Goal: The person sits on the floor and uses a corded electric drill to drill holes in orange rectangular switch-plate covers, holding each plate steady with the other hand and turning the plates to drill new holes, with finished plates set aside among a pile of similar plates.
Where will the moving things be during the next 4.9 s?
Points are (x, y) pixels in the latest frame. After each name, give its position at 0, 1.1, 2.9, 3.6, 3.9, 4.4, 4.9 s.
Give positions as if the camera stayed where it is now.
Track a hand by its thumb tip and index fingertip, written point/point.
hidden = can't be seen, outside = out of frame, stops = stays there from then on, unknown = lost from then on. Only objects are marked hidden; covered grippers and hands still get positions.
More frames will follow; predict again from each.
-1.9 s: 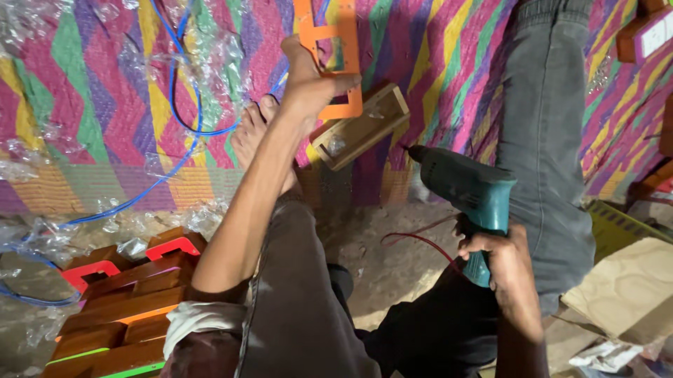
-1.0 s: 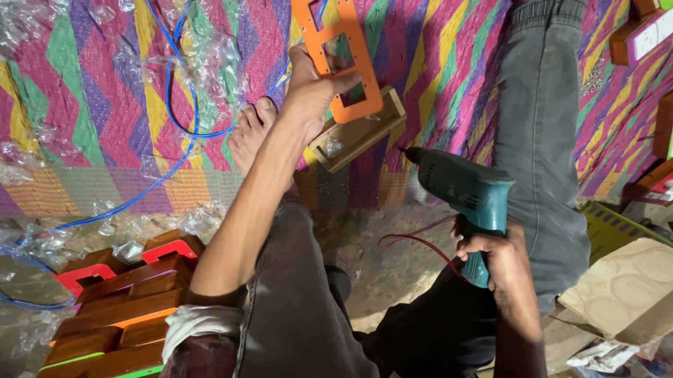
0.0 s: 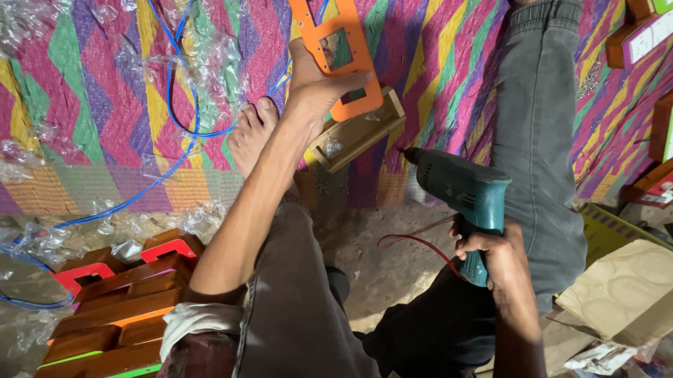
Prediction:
teal corded electric drill: (466, 189) (465, 191) (404, 187) (393, 160) (400, 120) (427, 164) (407, 131)
orange switch-plate cover: (338, 49) (366, 91) hidden hidden hidden hidden hidden
wooden box with orange switch plate: hidden hidden hidden hidden outside (129, 361) outside
left hand: (367, 77)/(326, 43) (369, 96)/(365, 104) outside (160, 217)/(146, 204) (102, 322)/(53, 327) (130, 298)/outside outside
right hand: (468, 243)/(457, 226) (468, 245)/(457, 229) (399, 216)/(406, 194) (382, 171)/(393, 163) (396, 144)/(399, 147) (415, 106)/(415, 110) (405, 160)/(400, 160)

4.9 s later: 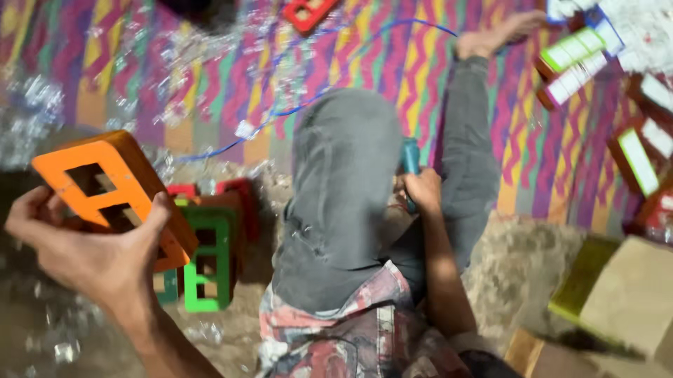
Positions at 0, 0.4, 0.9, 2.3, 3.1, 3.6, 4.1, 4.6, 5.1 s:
teal corded electric drill: (410, 158) (423, 173) (435, 183) (450, 166) (431, 188) (438, 200) (454, 172) (477, 153) (465, 172)
wooden box with orange switch plate: (118, 205) (332, 81) (357, 139) (372, 145) (372, 144) (373, 145) (373, 144) (376, 144) (370, 139)
left hand: (163, 193)/(50, 188) (329, 111)/(324, 66) (347, 157)/(358, 119) (366, 162)/(369, 121) (366, 161)/(370, 121) (366, 161)/(369, 122) (366, 163)/(369, 122) (369, 162)/(372, 121) (371, 157)/(372, 121)
right hand: (411, 180)/(407, 184) (418, 196)/(428, 174) (425, 208)/(427, 214) (447, 202)/(448, 193) (472, 219)/(457, 192) (497, 223)/(470, 187) (485, 206)/(485, 199) (496, 184)/(484, 176) (481, 210)/(469, 200)

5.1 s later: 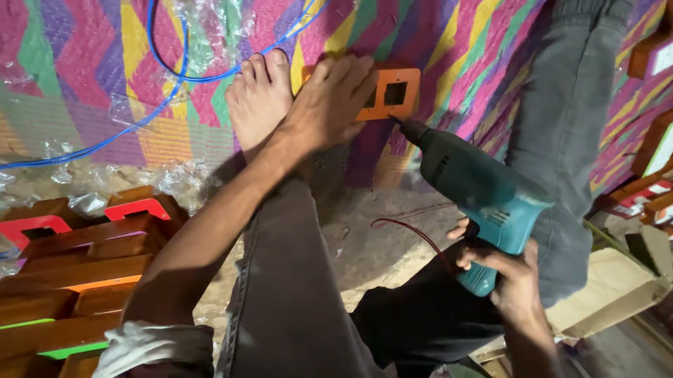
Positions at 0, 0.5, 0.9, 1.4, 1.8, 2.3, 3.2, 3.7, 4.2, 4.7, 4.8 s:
teal corded electric drill: (481, 189) (487, 195) (504, 160) (495, 158) (497, 155) (503, 139) (521, 158) (480, 166) (480, 176) (478, 185) (477, 183)
wooden box with orange switch plate: (362, 94) (360, 93) (362, 93) (366, 94) (368, 94) (369, 94) (371, 94) (369, 65) (369, 85) stops
left hand: (359, 124)/(371, 71) (356, 114)/(356, 107) (361, 108)/(376, 63) (363, 104)/(378, 63) (365, 104)/(381, 63) (368, 101)/(381, 62) (376, 100)/(391, 70) (381, 87)/(382, 58) (356, 106)/(373, 56) (358, 113)/(376, 49) (358, 112)/(376, 48)
right hand: (484, 259)/(472, 225) (480, 267)/(475, 230) (494, 235)/(481, 206) (491, 231)/(481, 199) (494, 232)/(485, 193) (504, 216)/(497, 197) (527, 236)/(512, 195) (472, 222)/(464, 201) (472, 245)/(461, 218) (470, 256)/(462, 224) (466, 255)/(461, 225)

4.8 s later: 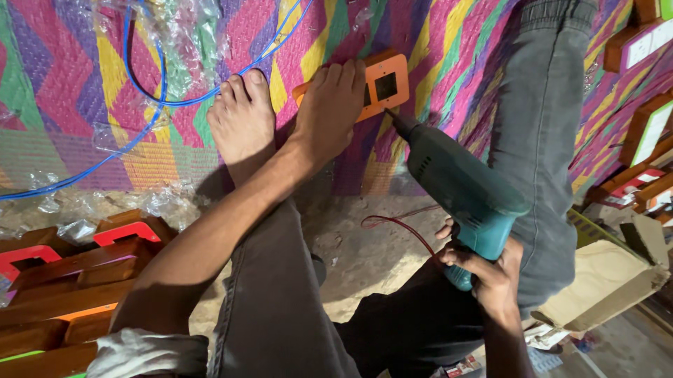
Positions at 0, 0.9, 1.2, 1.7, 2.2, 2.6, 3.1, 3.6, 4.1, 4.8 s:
teal corded electric drill: (465, 185) (469, 168) (484, 169) (476, 174) (443, 140) (439, 161) (433, 186) (436, 203) (441, 201) (437, 206)
wooden box with orange switch plate: (353, 93) (357, 91) (362, 96) (358, 93) (358, 83) (358, 78) (349, 107) (319, 126) (321, 128) (325, 102)
left hand: (344, 121)/(356, 59) (345, 124)/(357, 68) (350, 117)/(364, 71) (346, 121)/(355, 85) (354, 101)/(354, 93) (368, 88)/(367, 80) (362, 114)/(369, 97) (323, 144)/(323, 133) (304, 142)/(306, 143) (329, 129)/(325, 125)
right hand: (459, 257)/(452, 227) (476, 241)/(466, 225) (495, 239)/(482, 213) (485, 246)/(469, 216) (538, 4)/(557, 9) outside (436, 218)/(433, 203) (434, 259)/(423, 235) (441, 263)/(430, 241) (443, 283)/(428, 251)

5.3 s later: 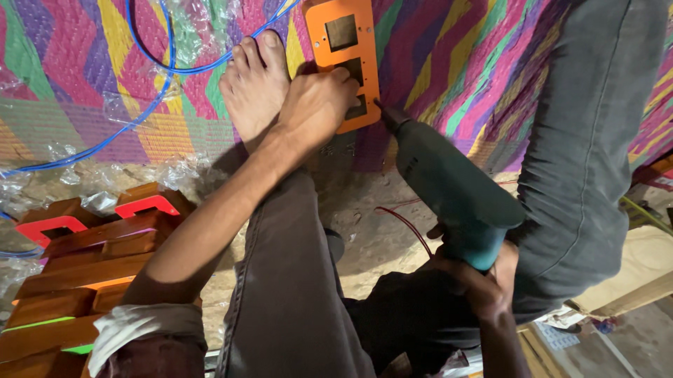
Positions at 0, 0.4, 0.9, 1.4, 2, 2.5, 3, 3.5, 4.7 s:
teal corded electric drill: (457, 187) (460, 188) (462, 187) (452, 175) (479, 172) (476, 174) (483, 162) (483, 159) (477, 162)
wooden box with orange switch plate: (346, 68) (348, 68) (351, 66) (352, 66) (361, 63) (362, 63) (363, 65) (366, 54) (359, 58)
left hand: (354, 99)/(346, 97) (356, 98)/(348, 94) (357, 97)/(350, 93) (352, 105)/(353, 100) (345, 120)/(352, 99) (343, 118)/(349, 94) (348, 107)/(351, 96) (331, 99)/(332, 82) (360, 52)/(361, 46)
right hand: (449, 264)/(446, 234) (451, 265)/(446, 238) (457, 266)/(450, 235) (460, 256)/(460, 247) (487, 253)/(471, 220) (484, 260)/(469, 226) (484, 229)/(472, 204) (481, 225)/(468, 201) (476, 223)/(464, 205)

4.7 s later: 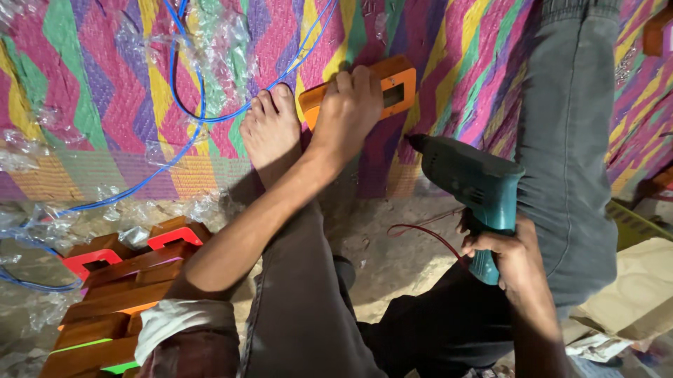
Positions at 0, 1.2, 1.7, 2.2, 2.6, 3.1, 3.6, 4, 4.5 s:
wooden box with orange switch plate: (357, 99) (350, 110) (352, 97) (348, 99) (349, 105) (353, 108) (354, 105) stops
left hand: (358, 93)/(358, 88) (369, 94)/(366, 91) (375, 130)/(378, 120) (347, 117)/(348, 113) (349, 124)/(349, 122) (354, 130)/(354, 124) (358, 132)/(359, 127) (349, 133)/(348, 130) (344, 135)/(344, 129)
right hand: (480, 240)/(467, 224) (471, 244)/(461, 231) (484, 243)/(467, 217) (471, 245)/(461, 229) (476, 254)/(465, 236) (471, 268)/(457, 232) (471, 272)/(458, 236) (473, 270)/(458, 242) (467, 265)/(457, 234)

